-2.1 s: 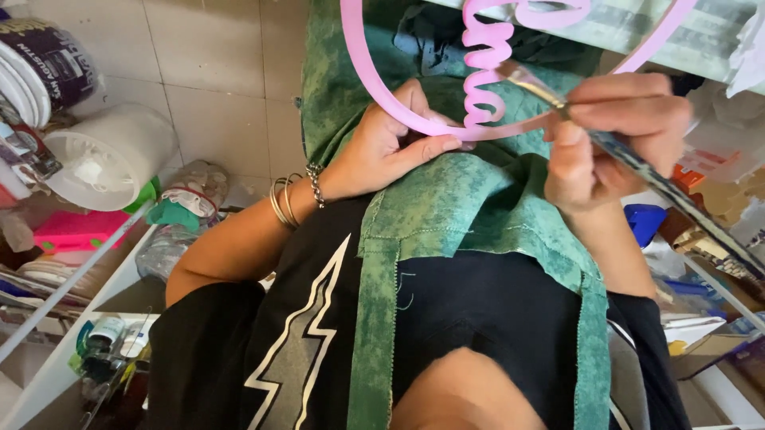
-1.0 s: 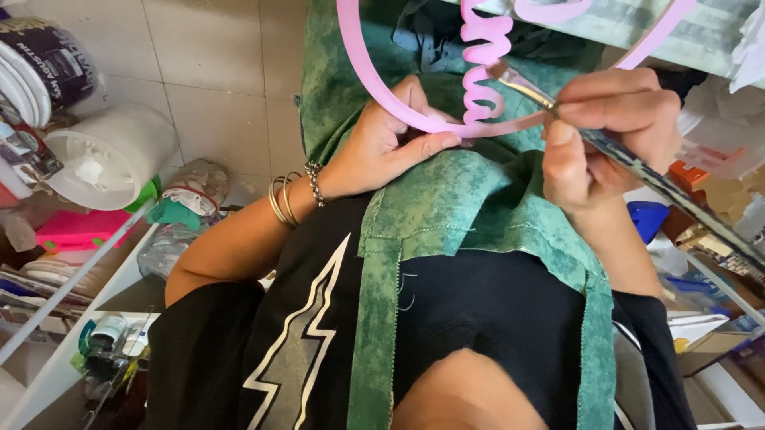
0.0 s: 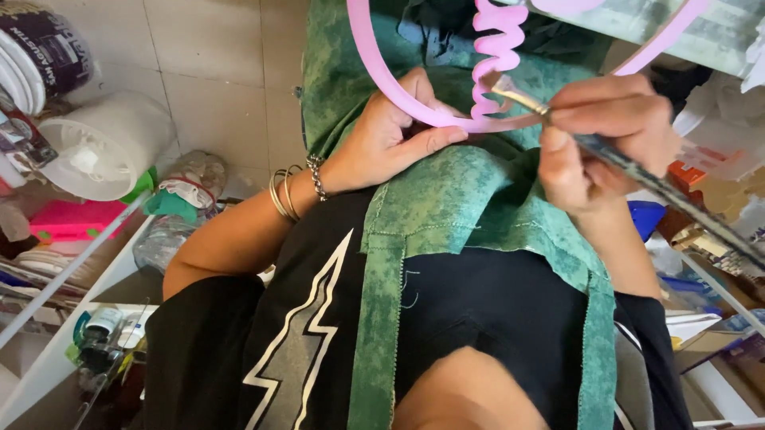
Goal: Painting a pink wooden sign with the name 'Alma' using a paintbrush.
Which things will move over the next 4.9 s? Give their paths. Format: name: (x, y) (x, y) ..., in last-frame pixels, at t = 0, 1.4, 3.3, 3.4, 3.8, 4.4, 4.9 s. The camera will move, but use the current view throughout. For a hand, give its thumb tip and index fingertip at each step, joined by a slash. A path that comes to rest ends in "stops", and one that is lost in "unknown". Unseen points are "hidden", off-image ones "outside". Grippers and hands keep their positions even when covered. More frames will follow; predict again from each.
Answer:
pink round 'Alma' wooden sign: (507, 20) (504, 26) outside outside outside outside (504, 16)
flat paintbrush with dark handle: (629, 167) (630, 204) hidden hidden outside (725, 220) (598, 201)
right hand: (567, 136)/(591, 161) (566, 154)/(551, 158) unknown

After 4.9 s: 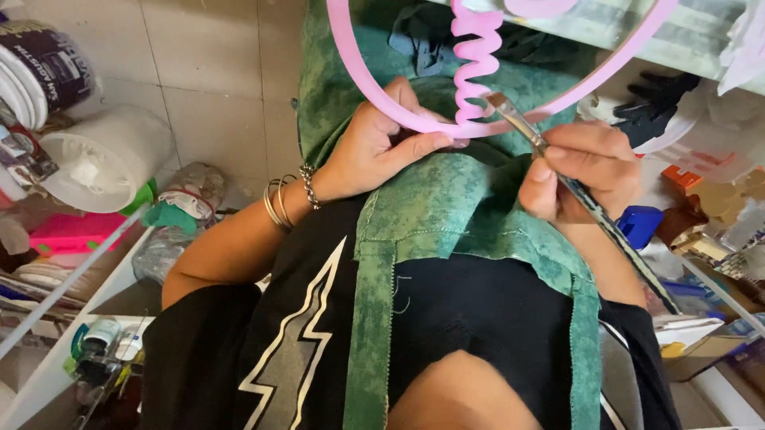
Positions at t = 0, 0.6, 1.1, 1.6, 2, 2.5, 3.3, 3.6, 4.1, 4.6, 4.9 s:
pink round 'Alma' wooden sign: (488, 24) (487, 23) (487, 24) (486, 25) (477, 11) outside (483, 32) stops
flat paintbrush with dark handle: (586, 201) (580, 205) (611, 195) (629, 180) (671, 201) outside (628, 212) (615, 200) (609, 199) (622, 175) (628, 167)
left hand: (441, 139)/(458, 126) (441, 139)/(454, 127) (442, 138)/(436, 127) (442, 141)/(457, 125) stops
right hand: (541, 166)/(546, 154) (532, 169)/(539, 162) (545, 143)/(541, 141) (557, 160)/(593, 185) (610, 166)/(598, 149) outside (575, 169)/(576, 165) (555, 165)/(572, 189) (543, 149)/(538, 149) (559, 155)/(596, 187) (569, 153)/(590, 174)

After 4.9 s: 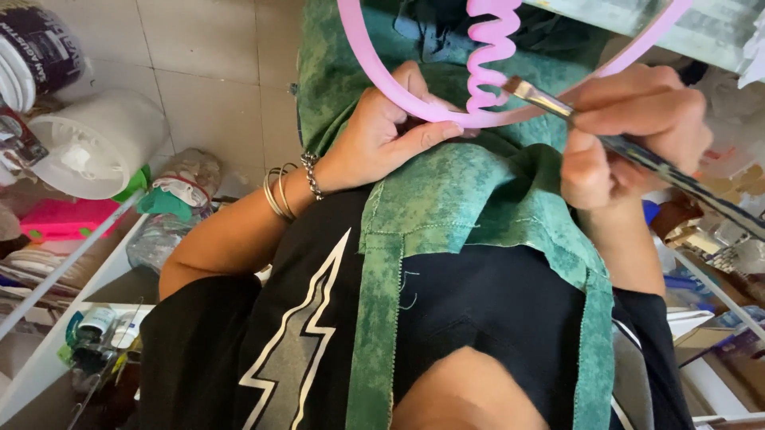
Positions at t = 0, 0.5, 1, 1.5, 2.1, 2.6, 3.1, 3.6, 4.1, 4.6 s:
flat paintbrush with dark handle: (646, 159) (641, 179) (624, 182) (613, 195) (617, 196) (633, 185) (643, 204) (633, 203) (627, 200) (619, 196)
right hand: (587, 144)/(604, 166) (588, 138)/(578, 153) (561, 155)/(588, 177) (544, 141)/(541, 142) (549, 148)/(561, 166) (569, 156)/(592, 181) (577, 174)/(601, 190) (566, 169)/(590, 189) (560, 150)/(547, 153) (549, 148)/(541, 163)

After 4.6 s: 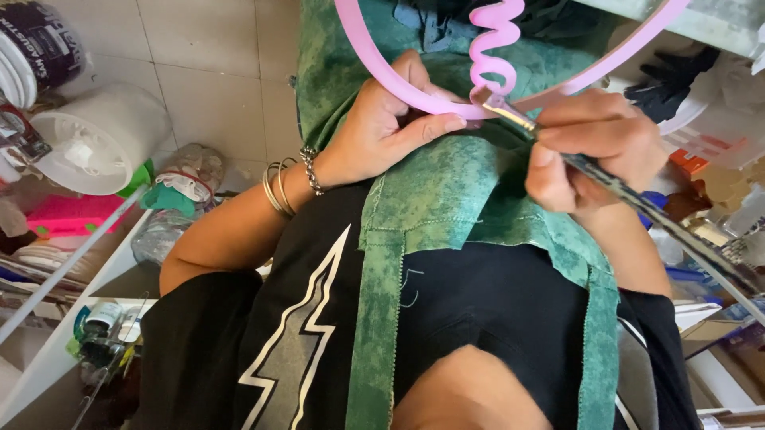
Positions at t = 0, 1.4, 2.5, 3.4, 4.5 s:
pink round 'Alma' wooden sign: (500, 12) (497, 23) (491, 21) outside outside
flat paintbrush with dark handle: (624, 191) (617, 176) (626, 173) outside (746, 19)
left hand: (454, 123)/(468, 102) (449, 124)/(467, 107) (445, 120)/(459, 110) (449, 138)/(464, 113) (476, 107)/(477, 86)
right hand: (552, 141)/(544, 157) (555, 159)/(539, 166) (545, 144)/(541, 154) outside/(738, 103) outside

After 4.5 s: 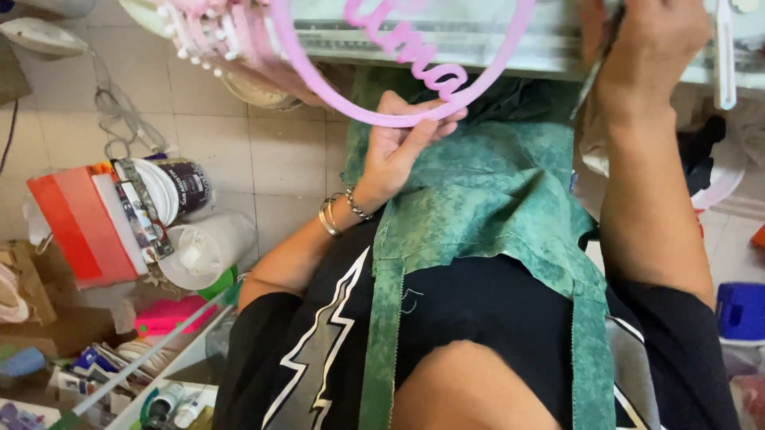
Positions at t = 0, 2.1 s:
pink round 'Alma' wooden sign: (400, 24) (511, 119)
left hand: (432, 124)/(431, 114) (439, 147)/(445, 141)
right hand: outside (712, 123)/(654, 127)

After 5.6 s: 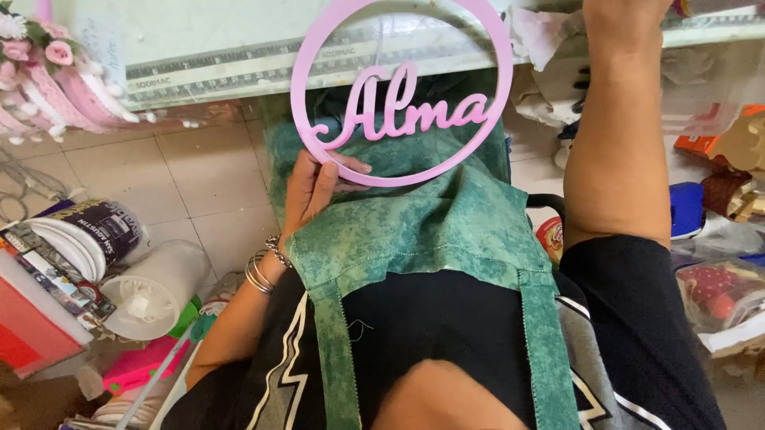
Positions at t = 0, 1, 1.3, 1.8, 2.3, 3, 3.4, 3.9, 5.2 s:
flat paintbrush with dark handle: hidden (509, 160) (499, 155) (504, 151) (507, 152) (509, 177) (498, 172) (488, 178) (528, 178)
right hand: outside (466, 129)/(484, 121) (460, 124)/(473, 117) (463, 119)/(474, 107) (460, 123)/(467, 114) (472, 148)/(486, 138) (461, 148)/(473, 144) (448, 152)/(453, 151) (494, 149)/(507, 141)

